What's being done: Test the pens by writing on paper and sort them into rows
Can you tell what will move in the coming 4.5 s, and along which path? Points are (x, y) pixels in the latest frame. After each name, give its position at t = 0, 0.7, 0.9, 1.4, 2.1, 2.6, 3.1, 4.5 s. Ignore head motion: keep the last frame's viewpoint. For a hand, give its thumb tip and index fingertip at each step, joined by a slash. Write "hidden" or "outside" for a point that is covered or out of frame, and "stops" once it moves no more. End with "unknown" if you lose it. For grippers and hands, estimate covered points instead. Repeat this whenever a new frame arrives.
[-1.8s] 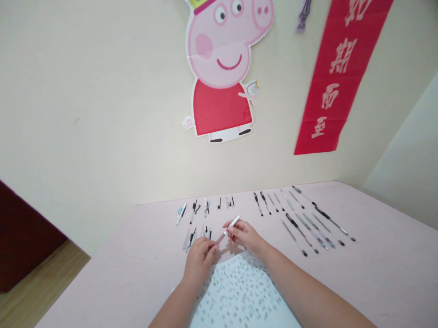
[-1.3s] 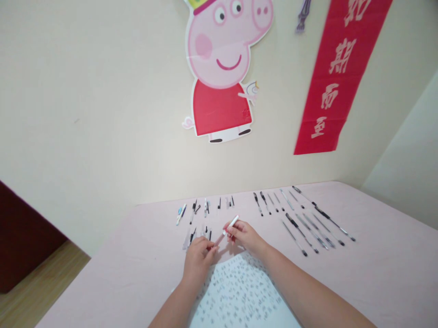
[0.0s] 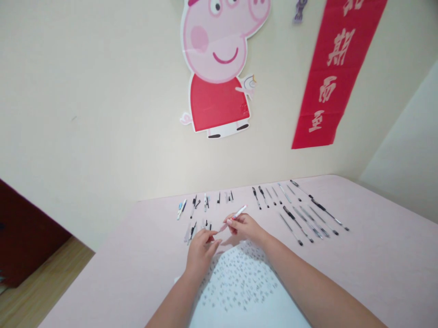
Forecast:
white pen with pink grip: (232, 220) (261, 233) (261, 231) (277, 216) (270, 222) (246, 251) (261, 231) (280, 226)
top sheet of paper with handwriting: (243, 292) (243, 292) (248, 298) (244, 289) (267, 287) (272, 307) (276, 293) (276, 293)
left hand: (219, 240)/(219, 236) (217, 239)/(221, 239) (222, 240)/(226, 238) (215, 234)/(213, 236) (194, 223)/(202, 228) (210, 233)/(209, 236) (222, 240)/(222, 245) (265, 269)/(266, 252)
right hand: (227, 220)/(224, 224) (265, 244)/(255, 230) (262, 244)/(253, 231) (265, 215)/(265, 213) (270, 231)/(260, 221) (251, 260)/(240, 256) (253, 231)/(245, 229) (268, 236)/(266, 236)

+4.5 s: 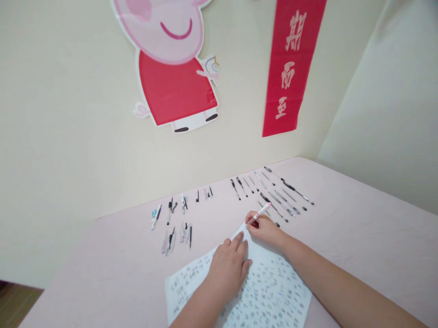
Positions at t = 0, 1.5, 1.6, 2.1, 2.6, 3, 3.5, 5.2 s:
white pen with pink grip: (259, 215) (257, 215) (257, 215) (262, 219) (249, 243) (248, 245) (233, 234) (223, 189)
left hand: (249, 261)/(248, 243) (248, 261)/(248, 243) (248, 261)/(248, 243) (248, 261)/(249, 244) (254, 268)/(254, 244) (254, 269)/(254, 251) (240, 247)/(239, 236) (237, 254)/(238, 245)
right hand: (249, 227)/(247, 227) (249, 227)/(248, 229) (249, 226)/(248, 228) (249, 220)/(245, 219) (249, 230)/(235, 222) (249, 234)/(233, 224) (243, 230)/(238, 228) (230, 196)/(230, 196)

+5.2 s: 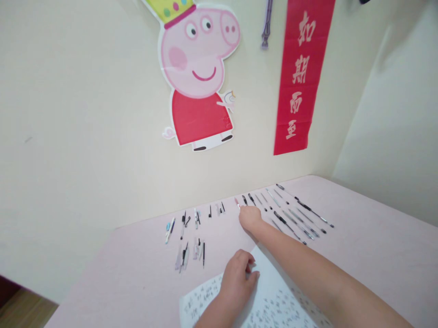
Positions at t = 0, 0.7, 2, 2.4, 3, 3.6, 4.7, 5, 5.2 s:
thin black ink refill: (223, 207) (223, 207) (227, 217) stops
clear plastic pen barrel: (218, 210) (218, 210) (222, 226) (225, 233) (228, 236) (226, 241) (223, 241) (225, 239) (227, 238)
right hand: (243, 213)/(243, 213) (229, 216)/(225, 214) (225, 234)/(220, 233) (229, 234)/(225, 232) (228, 232)/(224, 227) (228, 233)/(225, 224) (223, 237)/(226, 240) (231, 231)/(225, 232) (232, 232)/(227, 235)

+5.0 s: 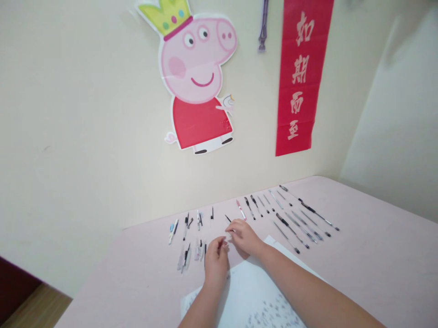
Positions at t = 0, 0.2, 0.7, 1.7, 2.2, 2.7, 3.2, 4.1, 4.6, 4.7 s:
right hand: (232, 232)/(225, 234) (232, 233)/(227, 236) (229, 238)/(228, 238) (234, 231)/(228, 232) (233, 230)/(230, 234) (234, 230)/(231, 232) (229, 234)/(229, 236) (227, 233)/(228, 237) (240, 226)/(234, 224) (238, 227)/(231, 225)

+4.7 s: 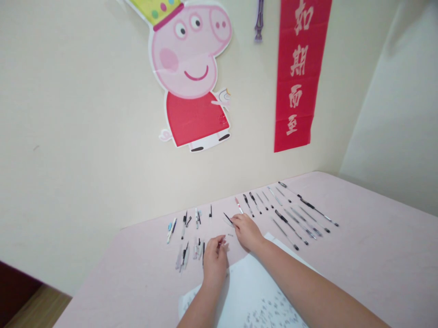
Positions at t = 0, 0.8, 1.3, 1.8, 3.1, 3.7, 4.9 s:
thin black ink refill: (229, 219) (227, 221) (235, 206) (231, 216) (223, 233) stops
right hand: (237, 225)/(229, 223) (240, 224)/(234, 223) (239, 218)/(235, 212) (225, 225)/(225, 229) (233, 214)/(222, 223) (230, 234)/(229, 237) (230, 215)/(229, 214)

